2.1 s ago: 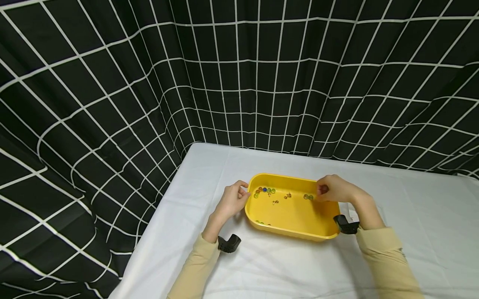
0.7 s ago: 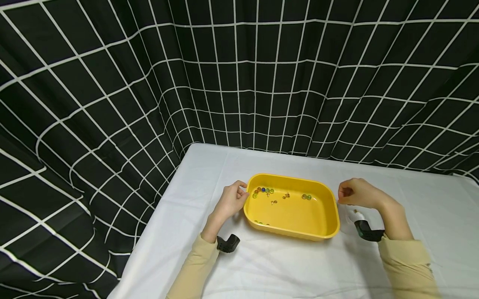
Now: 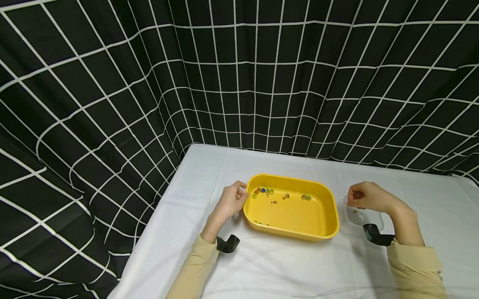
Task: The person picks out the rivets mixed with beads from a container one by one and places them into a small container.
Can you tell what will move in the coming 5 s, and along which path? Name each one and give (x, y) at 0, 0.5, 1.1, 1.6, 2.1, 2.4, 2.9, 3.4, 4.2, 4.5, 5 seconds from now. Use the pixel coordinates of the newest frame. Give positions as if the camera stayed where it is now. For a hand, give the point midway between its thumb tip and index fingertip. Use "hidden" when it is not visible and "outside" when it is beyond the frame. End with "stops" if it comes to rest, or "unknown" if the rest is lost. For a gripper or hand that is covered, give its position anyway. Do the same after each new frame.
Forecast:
small brass rivet: (347, 204) (352, 207) (354, 209) stops
right hand: (354, 205) (358, 207) (356, 207) (349, 200) (337, 195) (330, 194) (316, 195) (307, 194) (297, 196) (294, 199) (293, 200)

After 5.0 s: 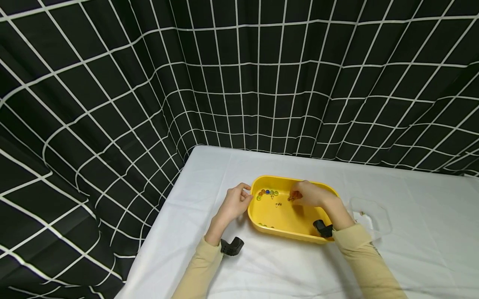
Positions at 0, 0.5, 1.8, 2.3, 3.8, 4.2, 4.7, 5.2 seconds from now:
small brass rivet: hidden hidden (291, 205) (291, 206) (302, 206) (309, 201) (321, 200) (335, 202)
right hand: (297, 201) (297, 201) (297, 205) (299, 206) (309, 204) (316, 201) (327, 200) (341, 202)

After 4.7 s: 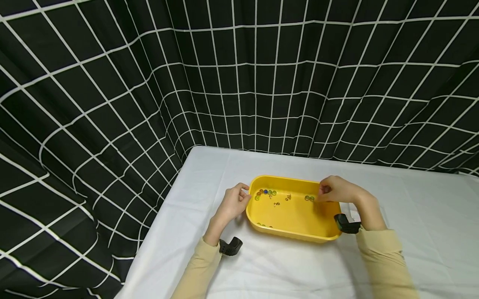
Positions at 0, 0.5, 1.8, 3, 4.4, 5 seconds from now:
small brass rivet: (318, 199) (332, 200) (354, 206) (355, 214) stops
right hand: (324, 199) (338, 201) (360, 206) (357, 203) (319, 194) (305, 196)

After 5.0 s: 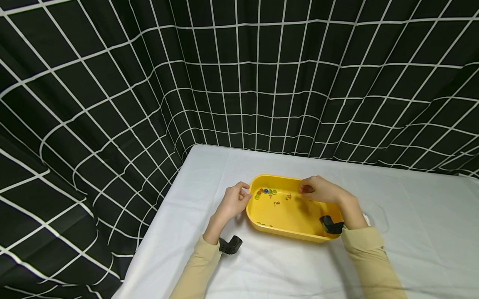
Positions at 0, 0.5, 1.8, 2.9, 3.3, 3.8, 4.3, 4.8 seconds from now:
small brass rivet: (290, 197) (290, 197) hidden hidden (290, 204) (291, 206) (294, 206) (299, 206)
right hand: (305, 196) (299, 198) (292, 201) (295, 203) (295, 205) (297, 206) (302, 205) (307, 204)

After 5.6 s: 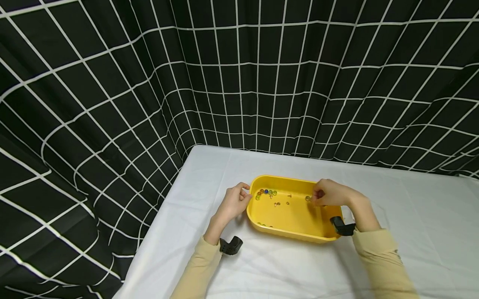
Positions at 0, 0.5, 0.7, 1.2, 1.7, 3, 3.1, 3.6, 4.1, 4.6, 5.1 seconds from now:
small brass rivet: (313, 203) (320, 202) (323, 202) (330, 201) (340, 202) (355, 207) (356, 207) (357, 208) (358, 215) hidden hidden
right hand: (320, 203) (327, 202) (329, 203) (336, 203) (346, 203) (360, 208) (361, 209) (362, 209) (355, 204) (340, 199) (324, 196)

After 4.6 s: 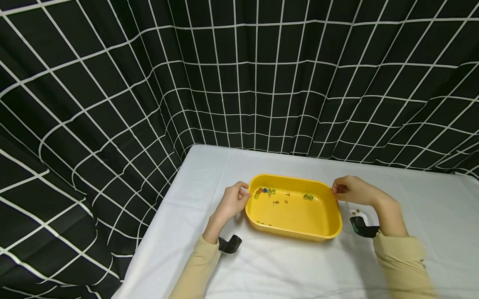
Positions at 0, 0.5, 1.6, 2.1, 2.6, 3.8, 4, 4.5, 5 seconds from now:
right hand: (338, 197) (322, 195) (304, 195) (298, 197) (293, 199) (292, 202) (292, 203) (294, 206) (295, 207)

